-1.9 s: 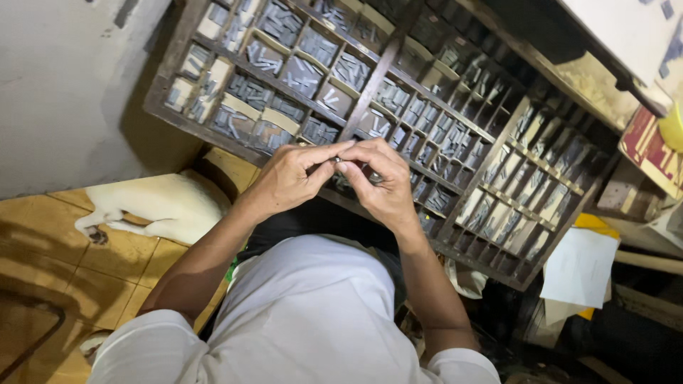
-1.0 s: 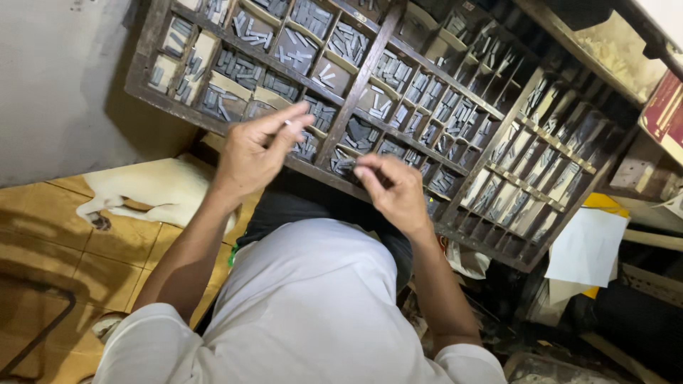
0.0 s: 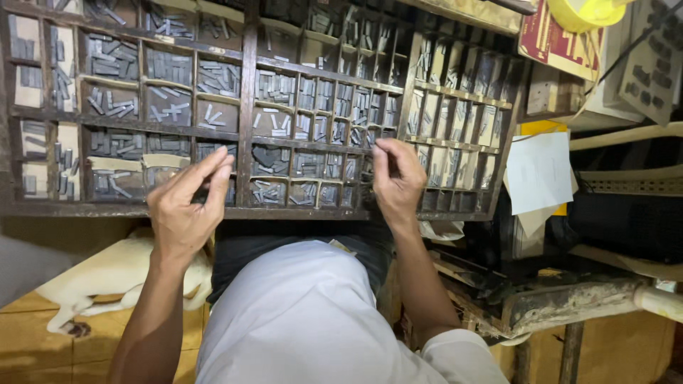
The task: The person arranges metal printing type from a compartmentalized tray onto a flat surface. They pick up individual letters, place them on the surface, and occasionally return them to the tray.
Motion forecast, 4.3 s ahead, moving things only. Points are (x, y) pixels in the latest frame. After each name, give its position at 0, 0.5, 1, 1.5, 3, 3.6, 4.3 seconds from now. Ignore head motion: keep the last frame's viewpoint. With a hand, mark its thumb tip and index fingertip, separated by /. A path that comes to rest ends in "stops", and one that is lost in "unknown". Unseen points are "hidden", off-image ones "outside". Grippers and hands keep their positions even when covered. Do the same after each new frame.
small bunch of metal type: hidden outside outside (298, 168) (297, 186) (243, 221) (239, 195)
left hand: (223, 166)/(226, 145) (240, 179)/(239, 159) (233, 171)/(232, 150) (274, 190)/(294, 162) (288, 190)/(297, 184) (230, 231)/(234, 222) (224, 205)/(232, 195)
right hand: (378, 147)/(376, 141) (372, 129)/(363, 123) outside (300, 183)/(300, 191) (299, 193)/(307, 164) (188, 199)/(180, 187) (231, 201)/(228, 195)

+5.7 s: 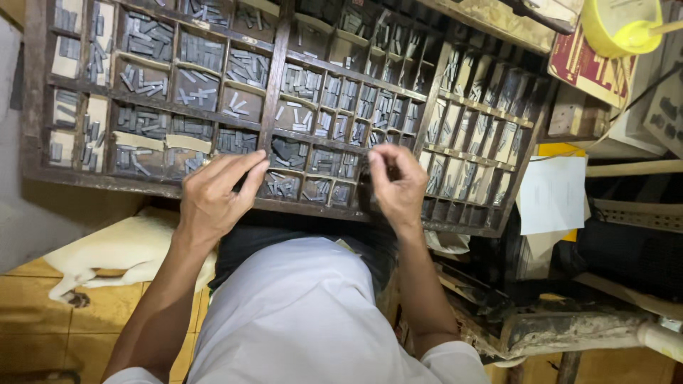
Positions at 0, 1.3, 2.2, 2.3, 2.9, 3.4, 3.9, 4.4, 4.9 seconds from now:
row of metal type: hidden outside outside outside outside outside outside (340, 133) (327, 144)
left hand: (266, 165)/(267, 159) (264, 169)/(264, 152) outside outside outside outside outside (344, 131)/(358, 116) (327, 143)/(344, 127)
right hand: (371, 156)/(371, 152) outside outside outside outside outside outside (353, 137)/(359, 122) (337, 145)/(343, 132)

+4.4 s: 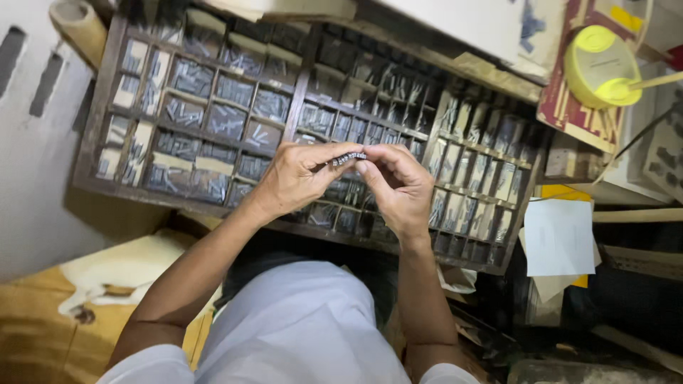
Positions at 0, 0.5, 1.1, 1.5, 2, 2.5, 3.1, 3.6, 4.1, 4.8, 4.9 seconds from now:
row of metal type: (348, 159) (336, 168) (274, 176) (258, 183) (264, 185) (277, 204) (236, 201) (242, 193) (261, 204) stops
left hand: (351, 157)/(364, 145) (336, 167)/(351, 154) (284, 180)/(290, 166) (260, 189)/(264, 172) (267, 187)/(274, 174) (282, 200)/(291, 188) (246, 205)/(258, 197) (244, 193)/(252, 176) (262, 205)/(271, 187) (269, 208)/(281, 195) (265, 213)/(277, 198)
right hand: (359, 163)/(365, 151) (345, 170)/(351, 159) (297, 157)/(296, 153) (205, 49)/(214, 28) (296, 206)/(294, 202) (286, 201)/(283, 191) (225, 50)/(217, 44) (257, 142)/(248, 136) (267, 203)/(267, 198) (352, 160)/(353, 154) (373, 149)/(374, 144)

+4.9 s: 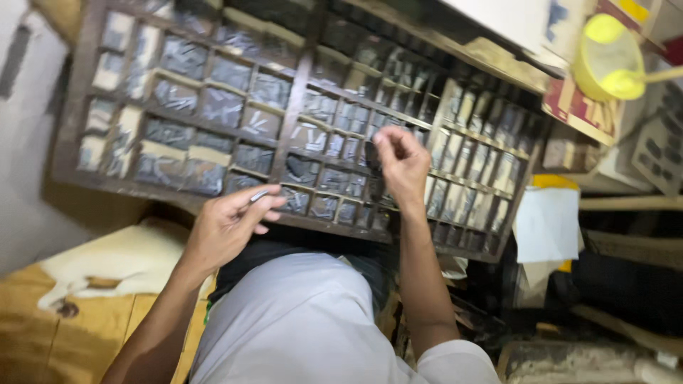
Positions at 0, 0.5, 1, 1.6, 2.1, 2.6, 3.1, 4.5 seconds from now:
row of metal type: (259, 195) (297, 182) (297, 194) (274, 189) (297, 242) (250, 195) (277, 198) (126, 192)
left hand: (268, 203)/(280, 187) (296, 186)/(311, 170) (293, 197)/(310, 180) (286, 196)/(297, 180) (306, 250)/(323, 233) (257, 201)/(269, 174) (272, 198)/(291, 177) (139, 190)/(136, 159)
right hand: (378, 136)/(379, 131) (339, 156)/(340, 147) (318, 191)/(318, 187) (380, 167)/(387, 150) (180, 166)/(181, 161) (279, 134)/(271, 125) (279, 202)/(278, 189) (194, 124)/(190, 113)

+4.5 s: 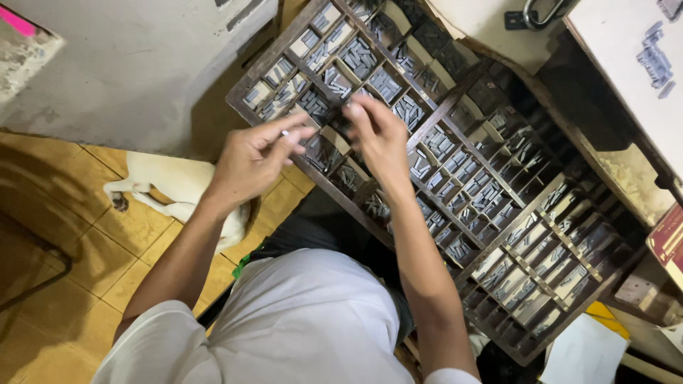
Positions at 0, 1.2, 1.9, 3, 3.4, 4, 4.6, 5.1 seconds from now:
row of metal type: (286, 133) (400, 216) (388, 192) hidden hidden hidden hidden hidden
row of metal type: (657, 70) (657, 70) (657, 70) (657, 70) (657, 70) (657, 70) (665, 86) (660, 109)
left hand: (296, 136)/(308, 112) (396, 217)/(401, 215) (383, 195)/(389, 189) (422, 78)/(433, 70) (624, 78)/(652, 46) (648, 88)/(666, 52) (639, 92)/(661, 53) (630, 121)/outside
right hand: (354, 107)/(352, 98) (405, 221)/(403, 216) (402, 196)/(399, 195) (675, 134)/(674, 121) (675, 100)/outside outside (651, 90)/(655, 80) (643, 120)/outside

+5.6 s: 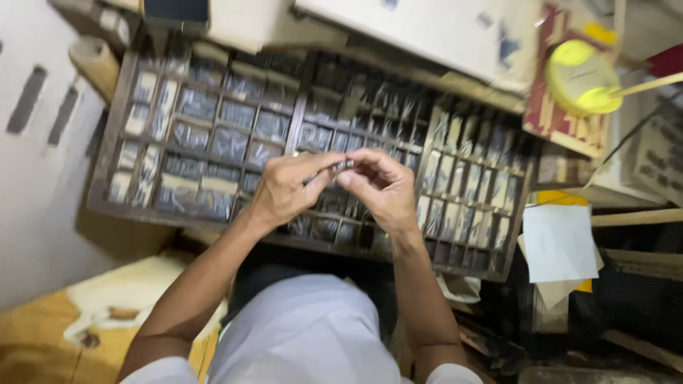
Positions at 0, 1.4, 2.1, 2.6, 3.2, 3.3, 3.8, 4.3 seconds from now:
row of metal type: (343, 165) (278, 248) (277, 195) (281, 196) (296, 200) (303, 201) (305, 215) (354, 205)
left hand: (335, 170)/(346, 157) (287, 250)/(293, 238) (284, 196)/(286, 188) (288, 197)/(289, 190) (299, 201)/(303, 191) (300, 205)/(307, 197) (304, 219)/(320, 209) outside
right hand: (342, 177)/(350, 158) (185, 194)/(177, 182) (373, 195)/(382, 185) (383, 202)/(387, 195) (329, 202)/(327, 189) (314, 204)/(310, 192) (313, 217)/(308, 211) (358, 210)/(358, 201)

